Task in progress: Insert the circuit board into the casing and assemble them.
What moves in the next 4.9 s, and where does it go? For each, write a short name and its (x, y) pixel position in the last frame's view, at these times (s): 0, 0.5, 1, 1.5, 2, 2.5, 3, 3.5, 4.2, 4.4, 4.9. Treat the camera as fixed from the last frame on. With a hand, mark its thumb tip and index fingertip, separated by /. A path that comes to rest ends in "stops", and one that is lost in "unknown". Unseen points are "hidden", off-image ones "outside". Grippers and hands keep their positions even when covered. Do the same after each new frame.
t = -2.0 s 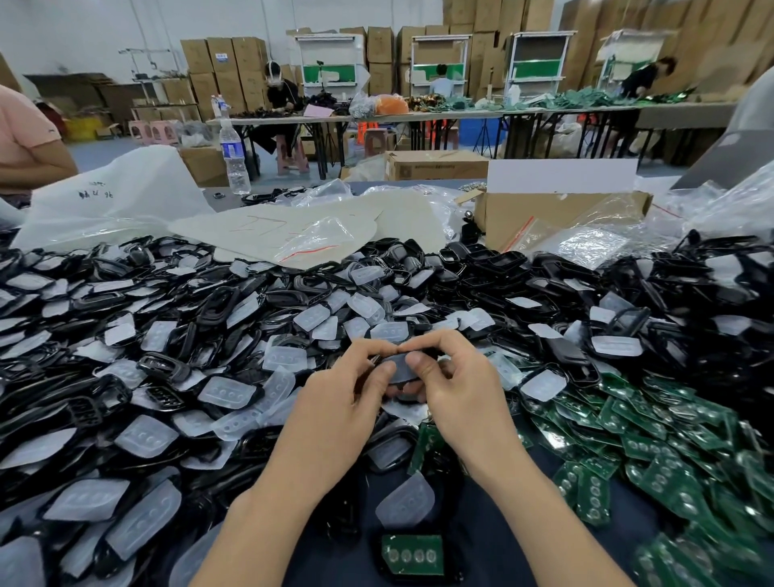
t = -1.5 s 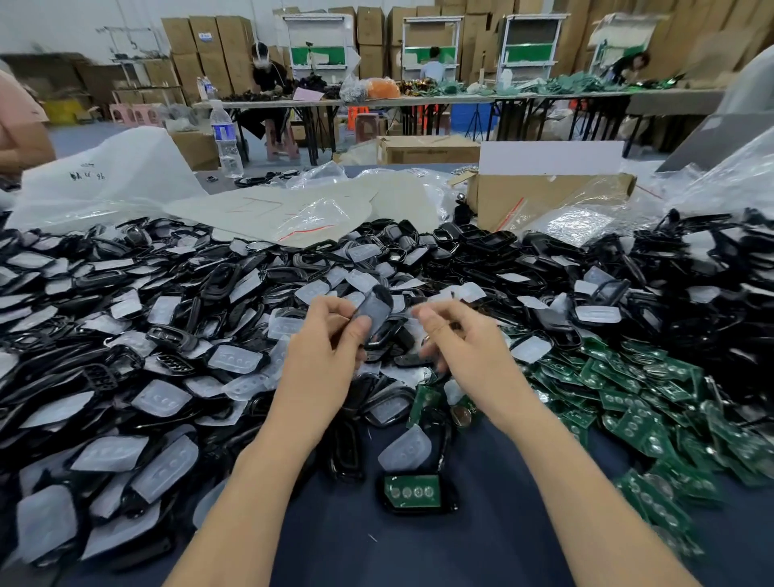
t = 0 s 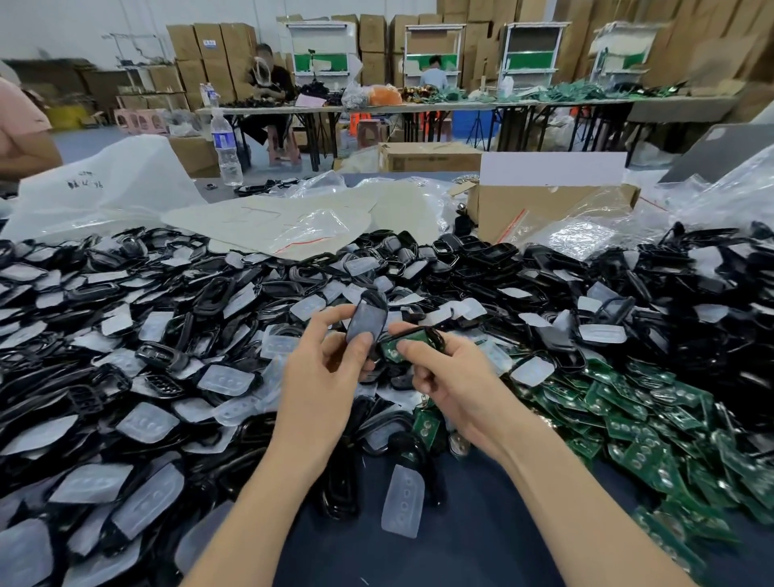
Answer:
black key fob casing with gray button pad: (366, 320) (376, 327) (376, 334) (381, 335) (396, 348) (398, 340) (400, 339) (401, 337) (402, 340) (401, 339) (403, 331)
left hand: (366, 332)/(363, 313) (380, 341)/(374, 321) (384, 352)/(380, 332) (380, 353)/(385, 327) (398, 359)/(410, 314) (399, 360)/(393, 344) (398, 355)/(390, 345) (396, 353)/(387, 355) (400, 345)/(396, 347) (400, 342)/(395, 342) (383, 325)/(412, 321)
right hand: (395, 347)/(385, 334) (391, 343)/(382, 345) (385, 346)/(381, 358) (391, 334)/(371, 349) (400, 326)/(378, 347) (410, 320)/(379, 336) (411, 320)/(381, 335) (411, 319)/(382, 334) (410, 327)/(387, 336) (412, 322)/(383, 330) (393, 326)/(376, 315)

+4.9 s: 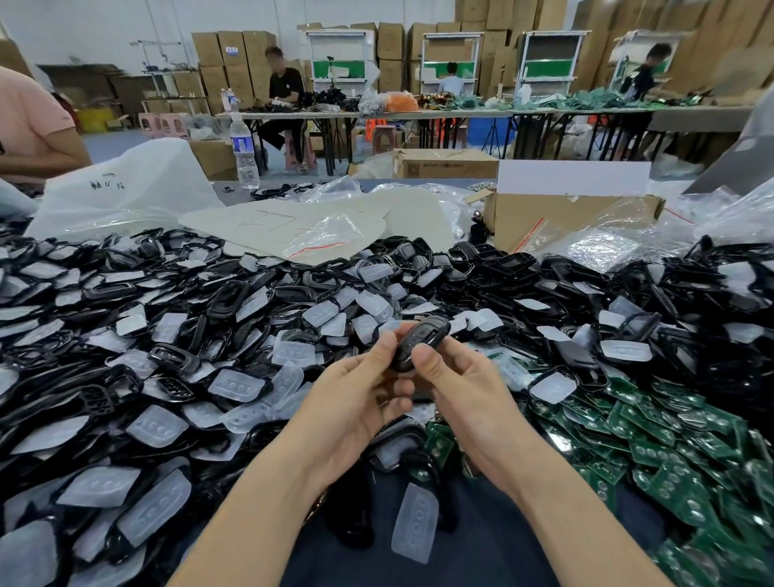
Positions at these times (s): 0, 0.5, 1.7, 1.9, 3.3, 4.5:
left hand: (398, 336)/(428, 332) (393, 344)/(416, 369) (395, 351)/(410, 335) (392, 353)/(409, 341) (406, 351)/(413, 325) (398, 354)/(405, 346)
right hand: (409, 338)/(391, 325) (409, 346)/(389, 323) (428, 342)/(416, 329) (427, 343)/(414, 330) (442, 323)/(393, 328) (420, 342)/(395, 328)

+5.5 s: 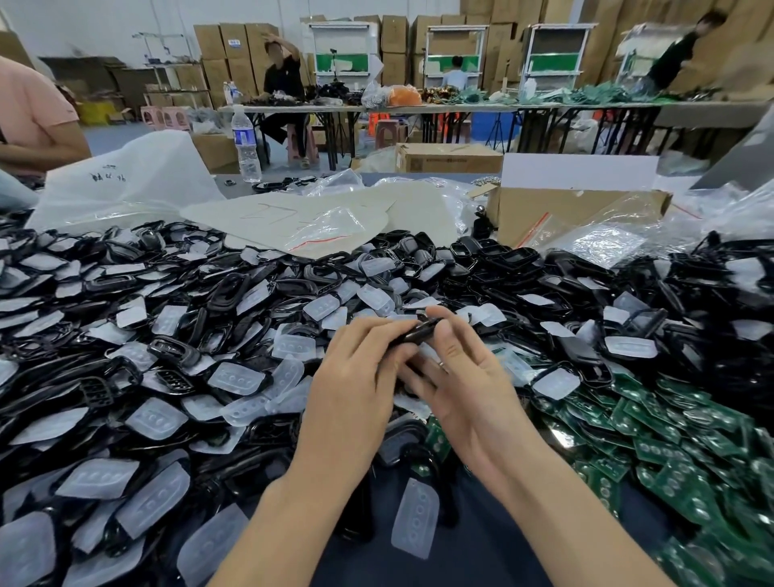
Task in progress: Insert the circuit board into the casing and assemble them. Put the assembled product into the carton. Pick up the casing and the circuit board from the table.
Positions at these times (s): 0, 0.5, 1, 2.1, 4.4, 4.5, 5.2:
left hand: (406, 340)/(412, 318) (399, 346)/(411, 317) (382, 345)/(410, 321) (406, 338)/(410, 320) (442, 422)/(455, 399) (431, 416)/(436, 394) (382, 346)/(387, 331)
right hand: (438, 324)/(415, 308) (429, 327)/(392, 326) (430, 331)/(387, 330) (422, 332)/(421, 325) (477, 317)/(438, 322) (472, 304)/(434, 312) (459, 307)/(441, 307)

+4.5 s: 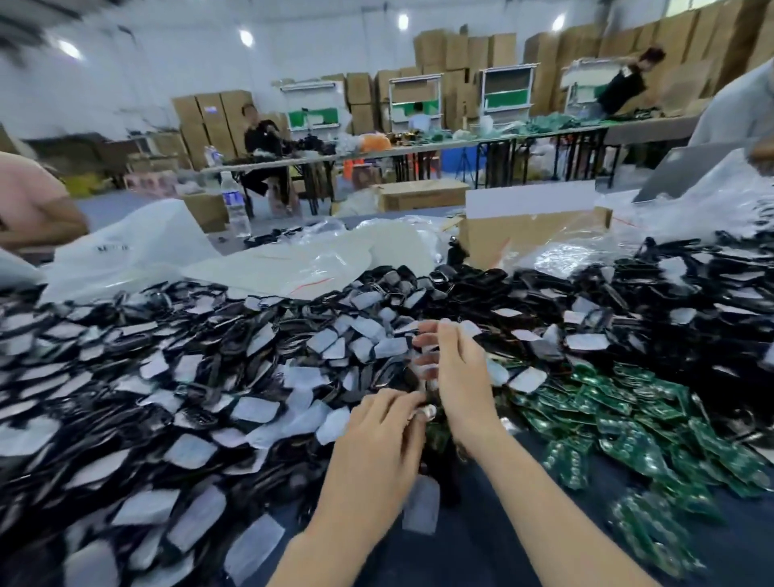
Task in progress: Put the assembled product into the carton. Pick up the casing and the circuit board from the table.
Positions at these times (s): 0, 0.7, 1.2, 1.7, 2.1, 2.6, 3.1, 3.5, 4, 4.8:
left hand: (422, 412)/(425, 397) (377, 366)/(380, 353) (377, 365)/(381, 355) (369, 359)/(375, 349) (296, 345)/(305, 338) (132, 362)/(143, 358) (81, 371)/(89, 371) (76, 359)/(80, 360) (103, 364)/(105, 355) (99, 330)/(91, 332)
right hand: (446, 320)/(416, 330) (437, 324)/(423, 327) (428, 337)/(415, 330) (427, 336)/(413, 331) (388, 344)/(372, 336) (237, 342)/(214, 343) (192, 341)/(167, 340) (167, 340)/(147, 346) (196, 327)/(178, 331) (236, 317)/(216, 318)

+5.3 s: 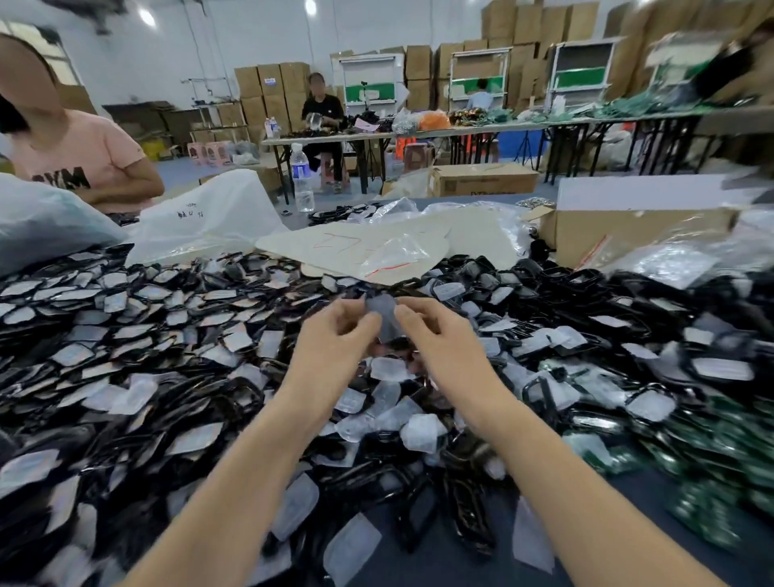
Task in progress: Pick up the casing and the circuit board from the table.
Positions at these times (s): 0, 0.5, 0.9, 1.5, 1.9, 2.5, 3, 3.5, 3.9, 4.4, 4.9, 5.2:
black key fob casing with gray button pad: (383, 315) (539, 369) (552, 370) (564, 376) (571, 381) (588, 390) (610, 396) (602, 393) (574, 388) (566, 390) (511, 420) (501, 568)
left hand: (375, 315)/(381, 312) (545, 366)/(548, 364) (553, 369)/(543, 361) (591, 380)/(578, 375) (601, 384)/(590, 384) (590, 390)/(597, 383) (600, 406)/(616, 378) (605, 425)/(633, 413) (567, 379)/(573, 373) (571, 381)/(575, 384) (501, 418)/(505, 422) (484, 555)/(485, 549)
right hand: (399, 303)/(390, 300) (559, 369)/(557, 365) (584, 365)/(569, 351) (586, 370)/(569, 363) (587, 373)/(578, 372) (582, 381)/(583, 374) (602, 368)/(600, 363) (602, 368)/(590, 364) (592, 378)/(565, 368) (577, 386)/(576, 376) (537, 402)/(518, 401) (565, 388)/(542, 379)

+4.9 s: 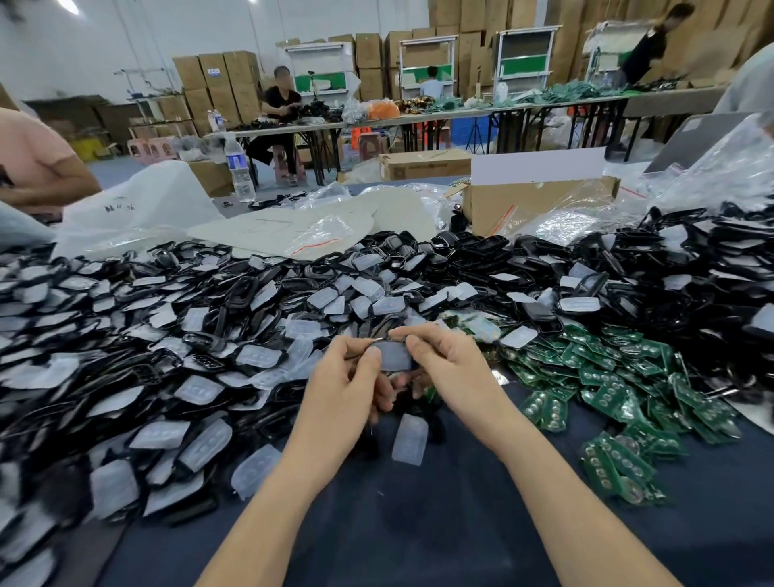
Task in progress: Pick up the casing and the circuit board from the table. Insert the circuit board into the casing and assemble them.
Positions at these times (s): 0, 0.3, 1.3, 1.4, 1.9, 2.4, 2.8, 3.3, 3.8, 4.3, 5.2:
black key fob casing with gray button pad: (391, 356) (378, 470) (376, 485) stops
green circuit board: hidden hidden hidden hidden (389, 298) (368, 286) (368, 283) (406, 293) (419, 304) stops
black key fob casing half: hidden hidden hidden hidden hidden hidden hidden (447, 296) (428, 298) stops
left hand: (374, 351)/(378, 354) (354, 457)/(358, 453) (435, 383)/(417, 372) (435, 377)/(420, 366) (379, 276)/(378, 280) (371, 290)/(370, 281) (372, 283)/(374, 274) (397, 295)/(396, 287) (409, 302)/(406, 293) stops
right hand: (408, 337)/(389, 336) (424, 321)/(404, 315) (506, 333)/(493, 314) (502, 332)/(488, 313) (494, 322)/(479, 307) (520, 308)/(524, 297) (528, 293)/(526, 279) (460, 297)/(450, 282) (435, 316)/(427, 288) (433, 318)/(421, 290) (430, 319)/(420, 290)

